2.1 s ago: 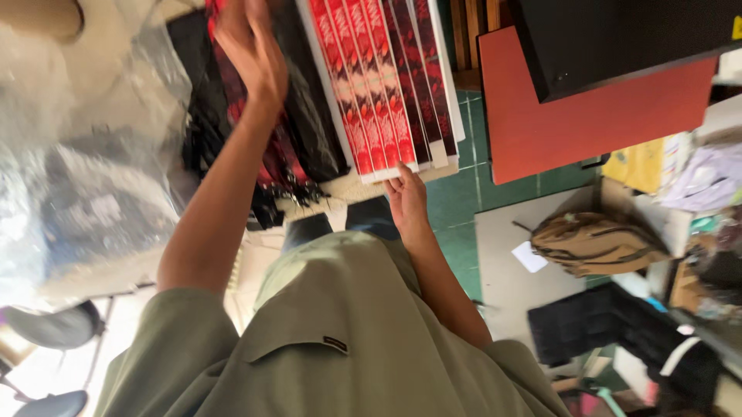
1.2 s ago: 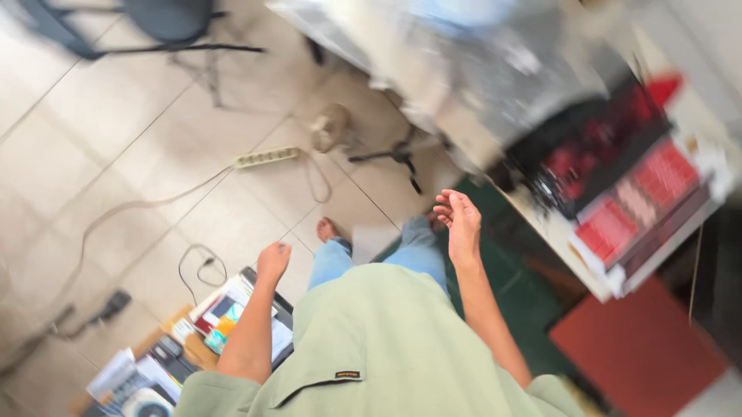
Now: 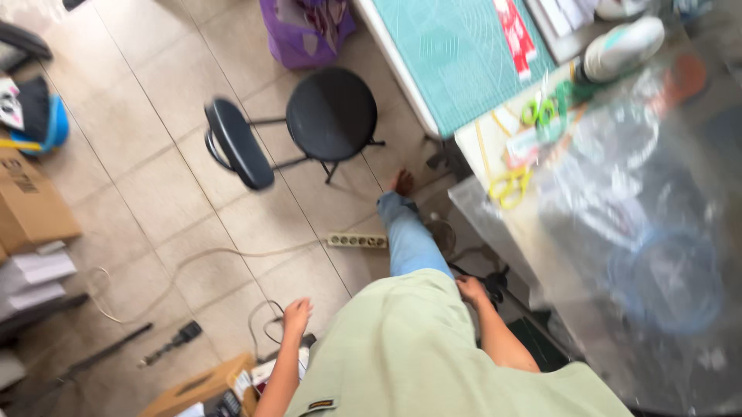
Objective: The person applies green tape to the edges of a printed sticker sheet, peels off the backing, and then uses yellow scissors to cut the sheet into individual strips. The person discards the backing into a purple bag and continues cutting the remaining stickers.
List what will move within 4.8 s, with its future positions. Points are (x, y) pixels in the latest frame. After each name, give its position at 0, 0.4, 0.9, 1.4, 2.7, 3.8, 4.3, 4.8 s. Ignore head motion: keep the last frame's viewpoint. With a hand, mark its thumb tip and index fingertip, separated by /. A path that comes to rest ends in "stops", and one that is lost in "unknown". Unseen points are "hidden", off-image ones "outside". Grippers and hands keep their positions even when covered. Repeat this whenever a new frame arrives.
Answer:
red and white printed sticker sheet: hidden hidden hidden outside outside (436, 48) (432, 34) (416, 21)
left hand: (316, 276)/(319, 280) (365, 111)/(362, 110) (335, 102)/(328, 105) (344, 18)/(334, 24) outside outside outside outside
right hand: (439, 265)/(438, 267) (456, 200)/(451, 207) (443, 213)/(440, 218) (396, 153)/(394, 161) outside (484, 142)/(491, 141) (483, 129)/(490, 130) (486, 141)/(501, 143)

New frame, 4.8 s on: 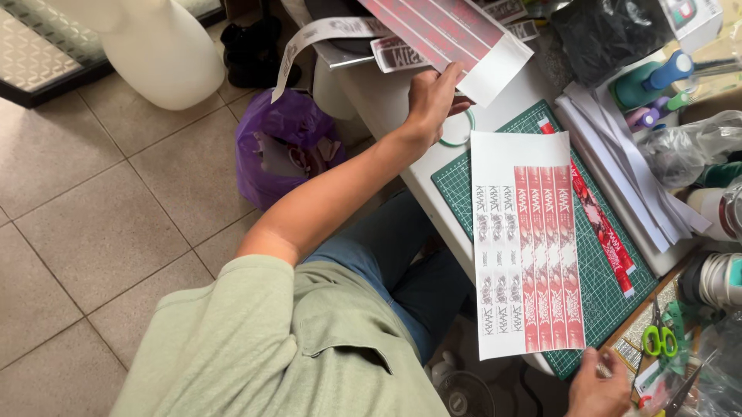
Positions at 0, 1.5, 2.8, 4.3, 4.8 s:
dark red striped sticker sheet: (446, 32) hidden (345, 8) stops
white printed paper strip: (319, 32) (319, 32) (319, 32) (319, 32) (231, 131)
left hand: (461, 59)/(465, 80) outside/(364, 9) (396, 119)/(413, 137) unknown
right hand: (591, 349)/(608, 350) (419, 258)/(423, 231) (377, 236)/(376, 221) (429, 132)/(447, 123) unknown

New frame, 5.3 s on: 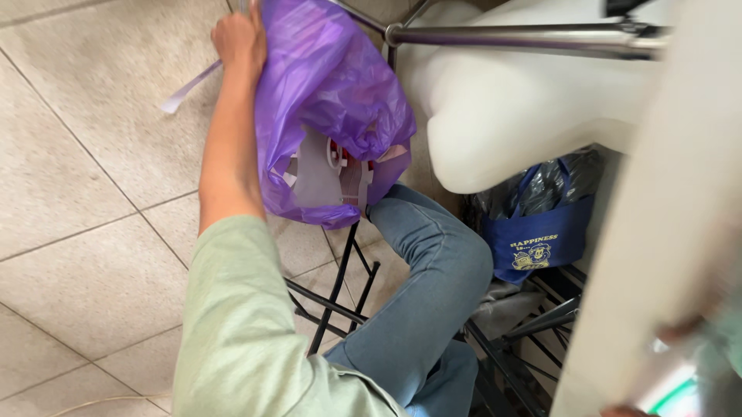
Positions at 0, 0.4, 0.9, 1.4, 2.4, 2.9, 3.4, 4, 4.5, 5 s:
white printed paper strip: (199, 79) (211, 42) (326, 260) (532, 335) (597, 52) stops
left hand: outside/(246, 14) (214, 112)/(224, 121) outside unknown
right hand: (591, 391)/(607, 392) (546, 385)/(573, 380) outside outside outside outside outside outside outside outside

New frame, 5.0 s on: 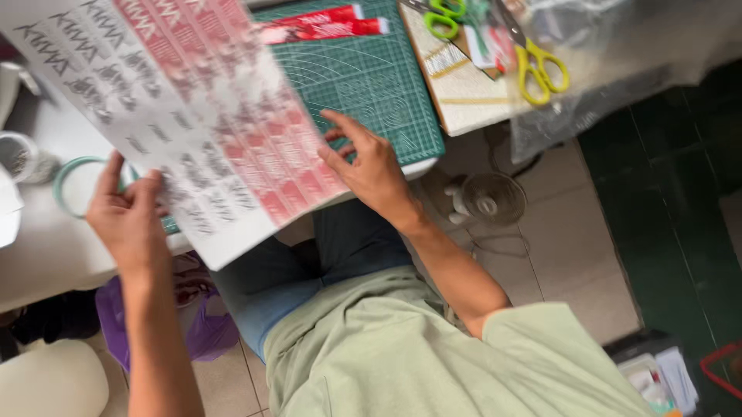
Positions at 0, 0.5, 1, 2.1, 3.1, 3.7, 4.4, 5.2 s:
red and white printed sticker sheet: (180, 104) (212, 124) (213, 134) (246, 176) (293, 213) (298, 219) stops
yellow scissors: (530, 56) (530, 56) (528, 64) (422, 244) (383, 275) (380, 270) stops
left hand: (159, 174)/(125, 148) (149, 194)/(100, 172) (230, 273)/(231, 263) (299, 214)/(313, 211) (345, 229)/(347, 222) (353, 235)/(356, 229) stops
right hand: (330, 156)/(332, 122) (456, 36)/(452, 27) (552, 77)/(556, 58) (434, 276)/(416, 237) (388, 306)/(379, 276) (380, 300)/(379, 270) stops

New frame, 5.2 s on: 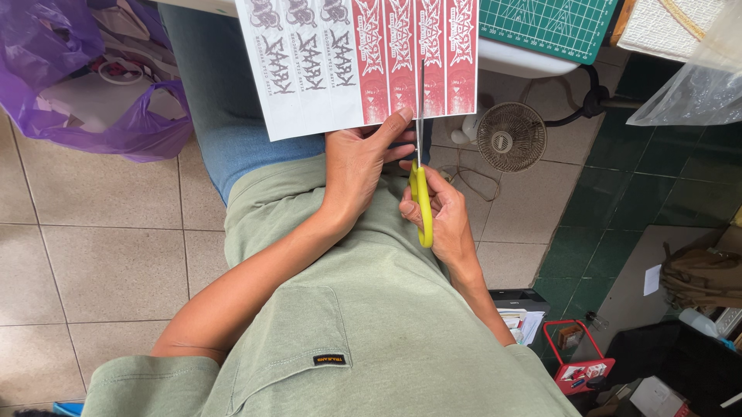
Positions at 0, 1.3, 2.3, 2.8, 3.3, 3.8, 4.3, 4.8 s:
left hand: (403, 114)/(405, 110) (400, 116)/(404, 112) (400, 119)/(404, 114) (399, 120)/(402, 114) (385, 112)/(381, 103) (385, 112)/(384, 105) (387, 121)/(386, 114) (386, 124)/(387, 119)

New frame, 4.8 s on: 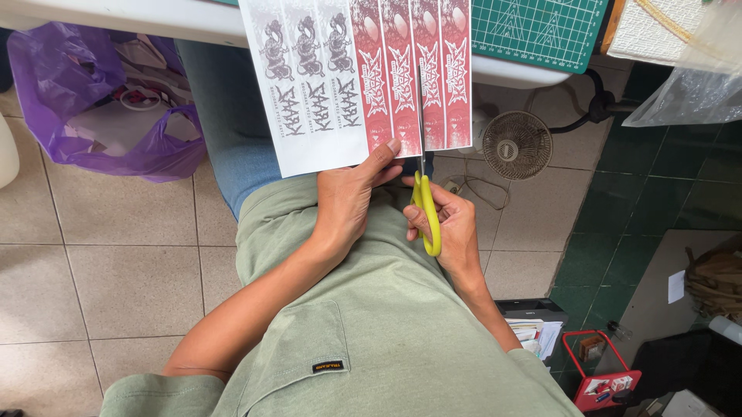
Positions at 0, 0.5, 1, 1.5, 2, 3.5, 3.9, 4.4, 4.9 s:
yellow scissors: (424, 181) (424, 179) (423, 179) (422, 176) (423, 175) (420, 176) (422, 175) (425, 164) (425, 169)
left hand: (389, 146)/(390, 140) (389, 145)/(391, 141) (390, 147)/(391, 141) (391, 150)/(391, 144) (391, 150)/(391, 144) (394, 155)/(391, 157) (392, 154)/(390, 155) (386, 162)/(386, 167) (388, 168)/(389, 174)
right hand: (403, 209)/(405, 182) (403, 208)/(404, 180) (402, 209)/(404, 181) (401, 197)/(400, 177) (400, 196)/(400, 173) (401, 189)/(423, 167) (408, 187)/(422, 161) (410, 185)/(401, 160) (406, 187)/(396, 163)

